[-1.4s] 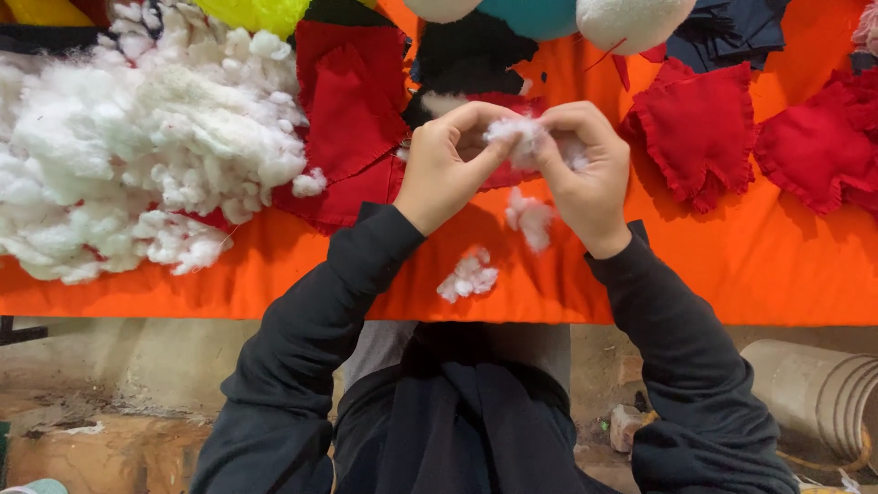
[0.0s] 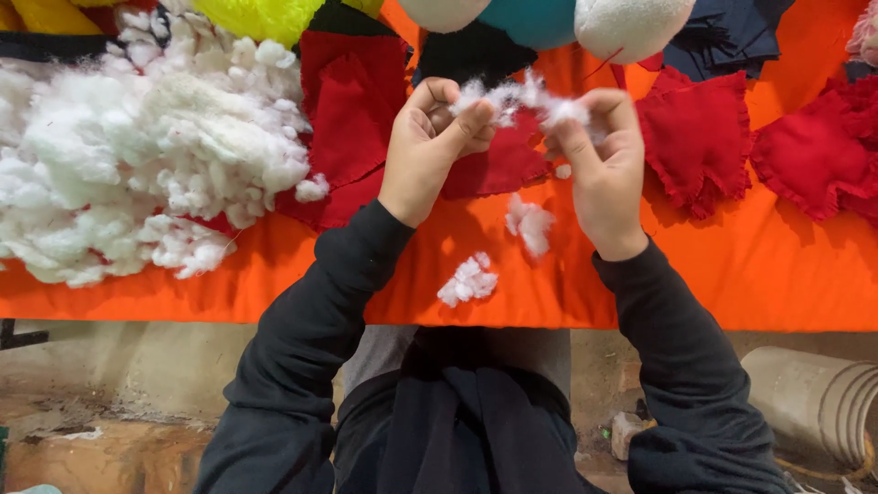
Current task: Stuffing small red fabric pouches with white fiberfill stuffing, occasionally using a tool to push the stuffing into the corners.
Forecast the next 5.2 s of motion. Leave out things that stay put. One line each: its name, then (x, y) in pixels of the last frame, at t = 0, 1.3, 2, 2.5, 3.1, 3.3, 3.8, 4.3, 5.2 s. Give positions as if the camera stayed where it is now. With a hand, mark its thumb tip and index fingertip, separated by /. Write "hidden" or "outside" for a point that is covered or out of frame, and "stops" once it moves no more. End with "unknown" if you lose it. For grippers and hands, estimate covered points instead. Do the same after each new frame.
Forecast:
red fabric pouch: (499, 155) (499, 155) (499, 155) (499, 155) (499, 155) (499, 155) (499, 155) (488, 147) (550, 48)
white fiberfill tuft: (519, 102) (529, 136) (539, 125) (535, 132) (547, 114) (594, 103) (581, 113) (583, 119) (564, 189)
small white fiberfill wisp: (439, 110) (439, 110) (439, 110) (439, 110) (439, 110) (439, 110) (435, 55) (404, 54) (404, 54)
left hand: (482, 108)/(460, 106) (519, 136)/(517, 118) (526, 143)/(520, 115) (524, 140)/(523, 122) (527, 146)/(527, 137) (521, 151)/(506, 104) (429, 100)/(454, 98) (464, 146)/(452, 103) (496, 127)/(434, 72)
right hand: (564, 117)/(576, 114) (528, 139)/(529, 117) (529, 139)/(536, 121) (534, 135)/(558, 116) (555, 126)/(563, 116) (610, 108)/(616, 105) (599, 110)/(606, 94) (606, 114)/(607, 90) (565, 120)/(567, 139)

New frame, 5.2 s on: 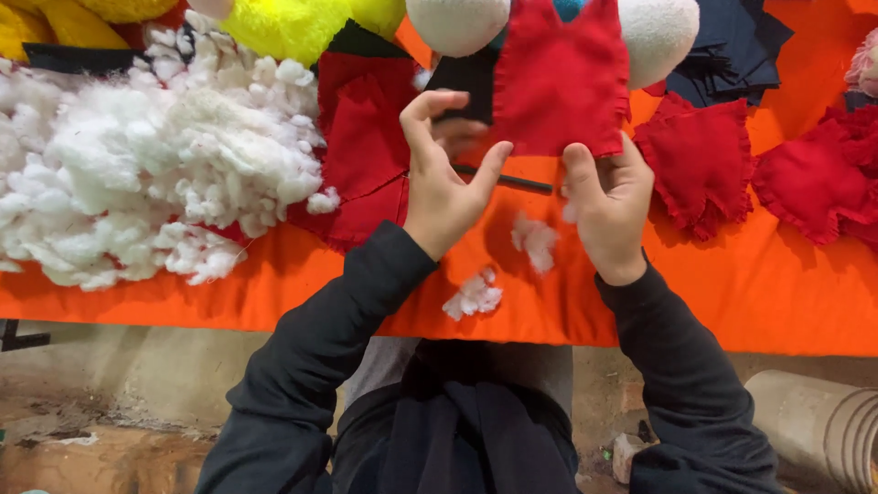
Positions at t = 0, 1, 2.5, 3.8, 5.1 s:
red fabric pouch: (561, 80) (561, 167) (433, 125) (490, 117) (478, 119)
white fiberfill tuft: (569, 209) (564, 218) (564, 183) (527, 177) (524, 161)
left hand: (505, 147)/(447, 95) (539, 178)/(551, 173) (499, 154)/(503, 147) (516, 160)/(515, 139) (517, 155)/(520, 142)
right hand: (572, 142)/(573, 160) (579, 157)/(563, 180) (574, 204)/(582, 151) (522, 172)/(515, 161) (528, 162)/(526, 149)

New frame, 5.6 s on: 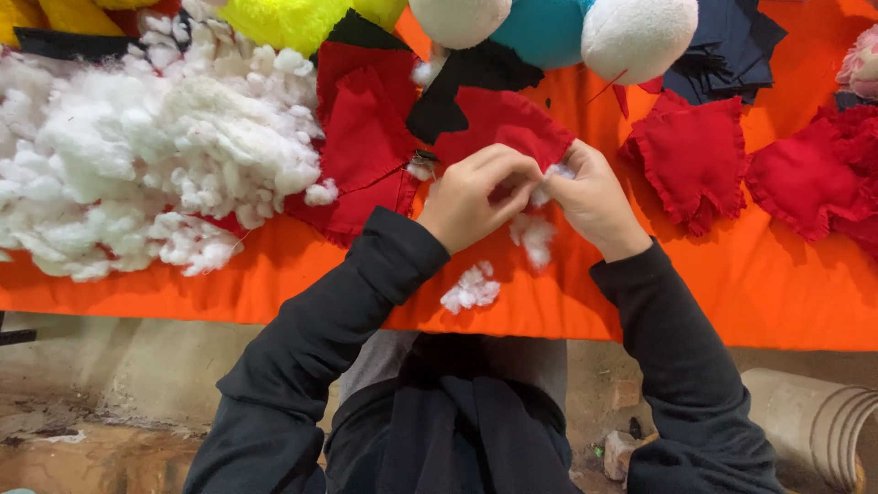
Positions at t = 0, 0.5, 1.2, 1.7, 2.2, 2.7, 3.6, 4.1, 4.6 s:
red fabric pouch: (505, 128) (532, 107) (526, 94) (504, 112) (520, 140) (554, 125) (335, 45) (429, 73) (443, 80)
white fiberfill tuft: (549, 184) (546, 183) (525, 157) (538, 178) hidden hidden hidden hidden hidden
thin dark stick tool: hidden hidden hidden hidden hidden hidden (516, 122) (535, 140) (539, 137)
left hand: (532, 179)/(542, 171) (537, 168)/(536, 147) (516, 149)/(512, 136) (534, 171)/(537, 160) (545, 188)/(550, 181) (543, 155)/(492, 125) (345, 44)/(367, 44) (442, 79)/(423, 62) (467, 73)/(429, 76)
right hand: (526, 175)/(527, 155) (543, 163)/(551, 133) (542, 157)/(531, 138) (543, 163)/(539, 144) (553, 172)/(542, 149) (550, 154)/(550, 141) (565, 142)/(573, 139) (555, 152)/(566, 151) (561, 148)/(565, 139)

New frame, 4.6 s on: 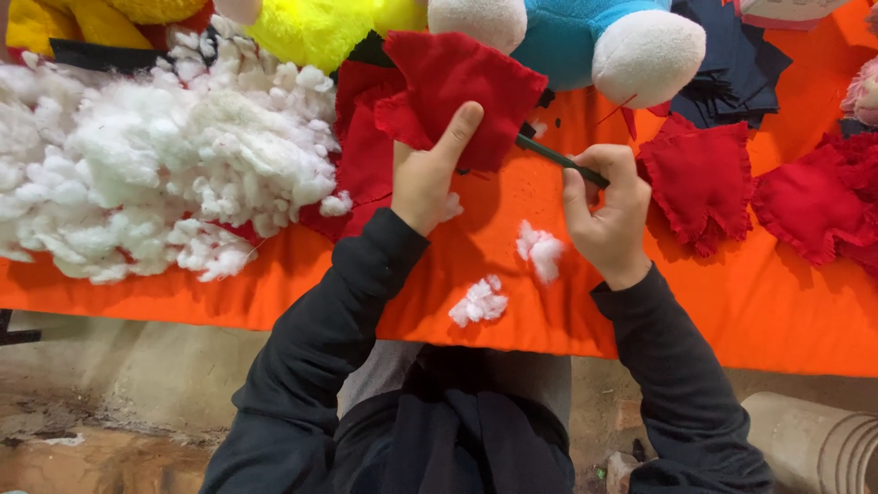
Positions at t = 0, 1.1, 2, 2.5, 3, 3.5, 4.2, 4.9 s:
red fabric pouch: (460, 99) (469, 106) (459, 104) (508, 140) (468, 114) (496, 133) (490, 130) (505, 141)
thin dark stick tool: (551, 155) (550, 159) (553, 154) (581, 186) (559, 152) (559, 168) (556, 172) (576, 174)
left hand: (484, 93)/(446, 95) (477, 114)/(472, 98) (487, 85)/(462, 83) (533, 155)/(515, 142) (443, 90)/(438, 128) (492, 114)/(484, 128) (473, 120)/(466, 133) (467, 96)/(469, 80)

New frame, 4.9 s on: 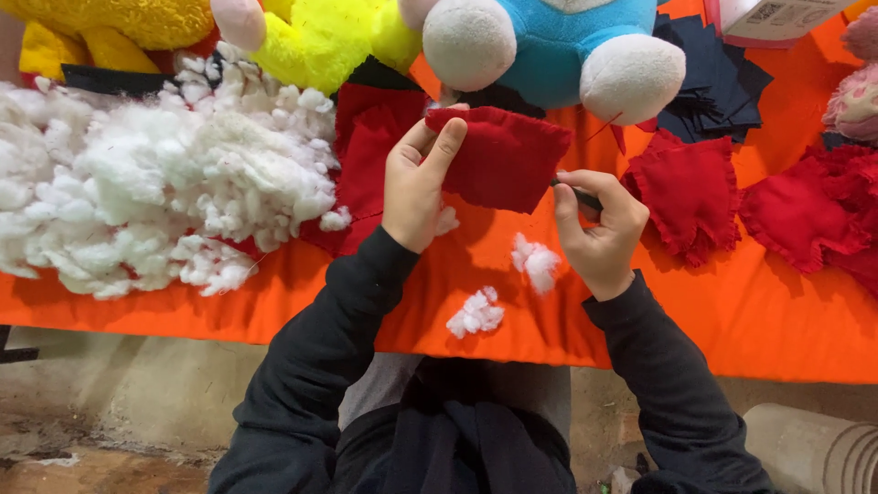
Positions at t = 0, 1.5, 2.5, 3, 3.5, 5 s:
red fabric pouch: (499, 158) (428, 110) (498, 189) stops
white fiberfill clump: (534, 262) (534, 262) (542, 239) (538, 168) (529, 170) (551, 165)
thin dark stick tool: (568, 188) (555, 147) (571, 174) hidden hidden hidden
left hand: (461, 116)/(463, 101) (380, 95)/(393, 113) (444, 120)/(452, 96) (521, 178)/(523, 160) (538, 188)/(534, 171) (522, 171)/(521, 161)
right hand: (559, 179)/(558, 173) (591, 157)/(591, 159) (541, 236)/(529, 231) (542, 184)/(541, 157) (544, 180)/(547, 171) (587, 161)/(588, 155)

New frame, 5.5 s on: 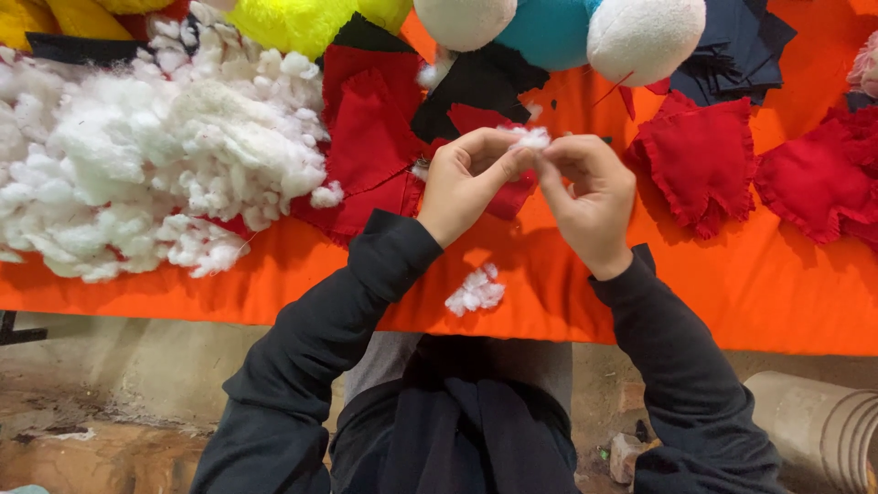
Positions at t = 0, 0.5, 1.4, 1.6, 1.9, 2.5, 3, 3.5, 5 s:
white fiberfill clump: (530, 140) (553, 142) (542, 137) (553, 126) (527, 152) (528, 147) (534, 149) (525, 142) (542, 152)
left hand: (533, 149)/(533, 137) (529, 146)/(532, 136) (533, 153)/(537, 140) (515, 129)/(518, 115) (531, 144)/(531, 133) (526, 149)/(529, 124) (530, 158)/(527, 135) (532, 153)/(531, 132) (507, 163)/(527, 133)
right hand: (540, 156)/(543, 146) (586, 136)/(592, 134) (549, 149)/(555, 146) (587, 134)/(595, 128) (545, 161)/(549, 137) (597, 138)/(599, 126) (569, 143)/(565, 135) (561, 151)/(574, 140) (542, 152)/(549, 142)

